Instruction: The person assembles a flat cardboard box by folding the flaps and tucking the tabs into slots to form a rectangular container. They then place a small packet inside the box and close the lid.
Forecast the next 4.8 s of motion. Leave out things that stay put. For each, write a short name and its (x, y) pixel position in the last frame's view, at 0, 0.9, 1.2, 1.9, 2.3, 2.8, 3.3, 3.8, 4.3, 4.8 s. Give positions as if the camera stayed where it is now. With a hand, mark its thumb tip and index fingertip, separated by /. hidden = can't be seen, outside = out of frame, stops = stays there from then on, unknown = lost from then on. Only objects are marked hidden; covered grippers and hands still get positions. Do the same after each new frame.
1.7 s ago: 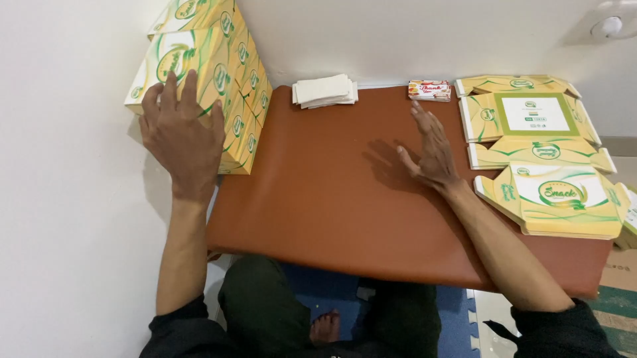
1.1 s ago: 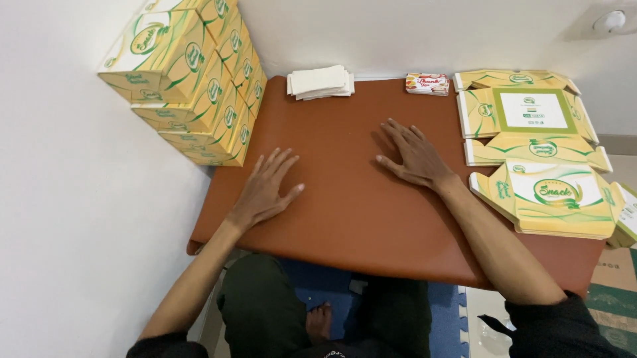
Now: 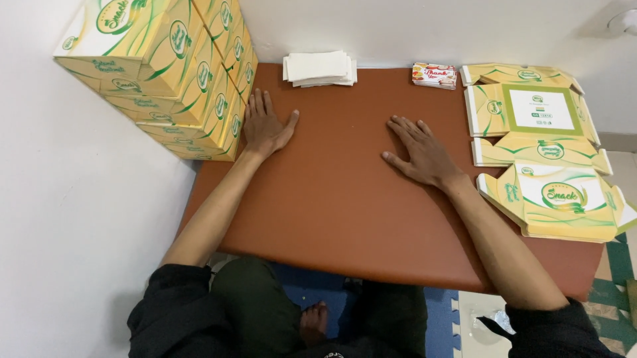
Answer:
flat yellow snack box blank with white inside: hidden hidden hidden hidden hidden hidden hidden (515, 146) (542, 116) (428, 136)
flat yellow snack box blank with white inside: (546, 149) (546, 149) (546, 149) (543, 152) (545, 150) (540, 140) (536, 145) (531, 152) (548, 119) (431, 138)
right hand: (383, 154)/(388, 125) (382, 151)/(388, 123) (394, 138)/(393, 118) (467, 123)/(498, 123) (501, 110)/(512, 118) (534, 83)/(535, 107) unknown

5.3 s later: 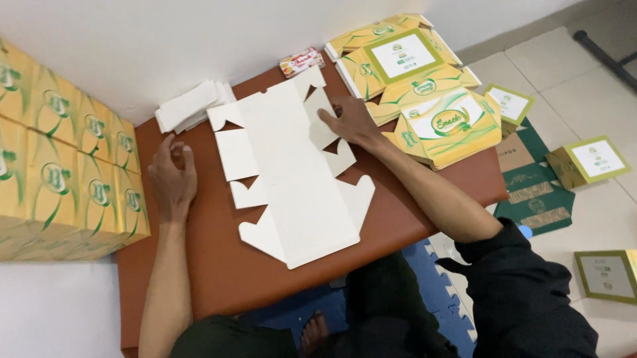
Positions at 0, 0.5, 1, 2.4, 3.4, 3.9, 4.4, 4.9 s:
flat yellow snack box blank with white inside: (294, 169) (294, 181) (284, 180) (269, 164) (255, 180) (255, 182) (260, 185) (264, 186)
flat yellow snack box blank with white inside: hidden hidden hidden (285, 164) (359, 114) (420, 85) (412, 86) (392, 98)
left hand: (187, 149)/(174, 136) (231, 175)/(230, 169) (211, 177)/(208, 173) (207, 162)/(203, 154) (191, 166)/(194, 149) (189, 166)/(193, 149) (195, 168)/(187, 147) (206, 171)/(179, 136)
right hand: (318, 113)/(328, 118) (323, 115)/(337, 127) (308, 123)/(328, 123) (307, 110)/(321, 109) (386, 44)/(379, 33) (433, 37)/(452, 1) (359, 87)/(377, 59) (308, 130)/(316, 104)

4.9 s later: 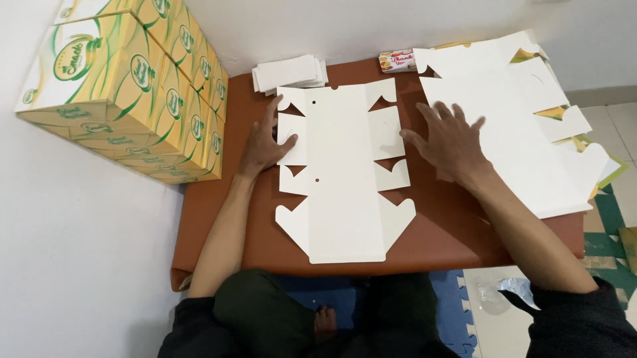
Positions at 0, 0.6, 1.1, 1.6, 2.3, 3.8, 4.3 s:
flat yellow snack box blank with white inside: (506, 121) (522, 117) (518, 113) stops
left hand: (295, 138)/(282, 99) (296, 140)/(290, 117) (299, 135)/(287, 120) (304, 127)/(285, 122) (303, 127)/(285, 122) (302, 126)/(283, 120) (289, 134)/(285, 118)
right hand: (405, 128)/(418, 105) (433, 118)/(443, 86) (385, 136)/(396, 141) (389, 152)/(389, 155) (398, 189)/(379, 171) (397, 179)/(386, 170) (381, 178)/(385, 174)

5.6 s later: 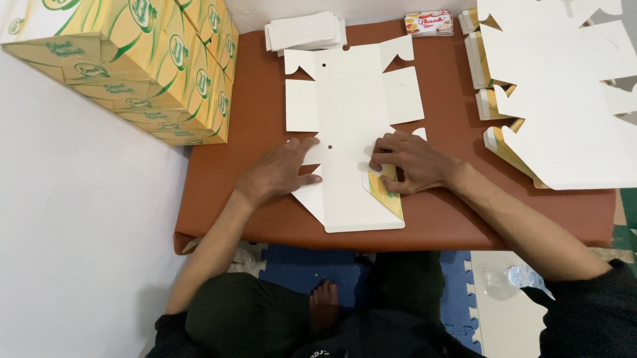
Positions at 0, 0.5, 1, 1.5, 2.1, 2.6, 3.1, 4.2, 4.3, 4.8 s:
left hand: (320, 182)/(318, 144) (345, 194)/(347, 182) (350, 204)/(355, 176) (306, 201)/(306, 177) (348, 219)/(348, 209) (349, 220)/(347, 209) (352, 222)/(367, 187) (367, 220)/(380, 194) (362, 198)/(373, 177) (339, 138)/(333, 130)
right hand: (380, 182)/(381, 171) (376, 193)/(380, 172) (375, 194)/(368, 176) (378, 199)/(371, 171) (401, 174)/(419, 166) (378, 221)/(380, 180) (384, 193)/(379, 166) (389, 153)/(390, 147) (387, 153)/(389, 148) (386, 155)/(388, 140)

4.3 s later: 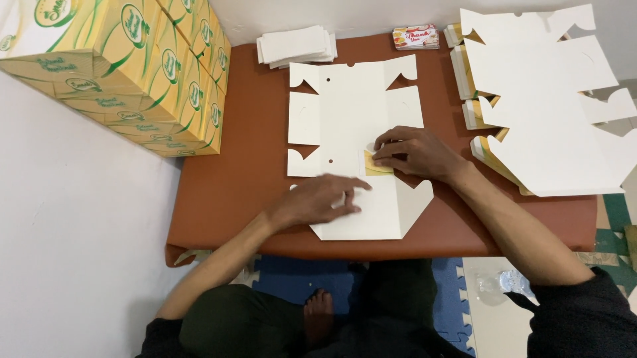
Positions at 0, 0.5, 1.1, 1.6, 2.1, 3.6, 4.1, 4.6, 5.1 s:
flat yellow snack box blank with white inside: (355, 149) (357, 149) (356, 148) (357, 150) (358, 152) (353, 124) (349, 130) stops
left hand: (354, 207)/(364, 186) (330, 149)/(324, 141) (346, 156)/(346, 153) (313, 141)/(306, 136) (313, 175)/(329, 170) (316, 134)/(301, 92) (330, 135)/(306, 92) (333, 133)/(312, 99) (347, 138)/(337, 98)
right hand: (377, 163)/(379, 158) (377, 164)/(378, 150) (376, 154)/(376, 148) (403, 109)/(404, 105) (402, 152)/(422, 154) (394, 123)/(411, 90) (382, 132)/(385, 107) (378, 134)/(384, 107) (377, 140)/(382, 105)

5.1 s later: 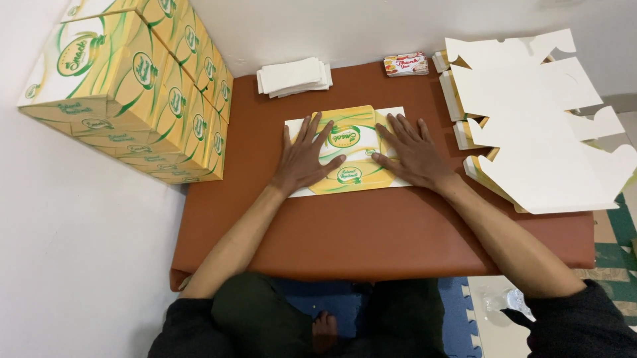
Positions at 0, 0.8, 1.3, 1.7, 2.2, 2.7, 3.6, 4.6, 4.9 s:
flat yellow snack box blank with white inside: (348, 152) (349, 141) (349, 155) (350, 154) (351, 174) (347, 158) (344, 185) (350, 164) (352, 161)
left hand: (344, 160)/(333, 122) (325, 147)/(307, 114) (334, 178)/(336, 169) (354, 181)/(357, 144) (334, 203)/(359, 187) (345, 183)/(332, 153) (325, 186)/(355, 164) (326, 150)/(327, 139) (338, 185)/(343, 167)
right hand: (373, 161)/(377, 128) (386, 145)/(396, 109) (380, 169)/(377, 169) (372, 165)/(367, 150) (374, 164)/(367, 149) (378, 182)/(383, 173) (366, 183)/(354, 157) (409, 120)/(408, 102) (399, 135)/(391, 133)

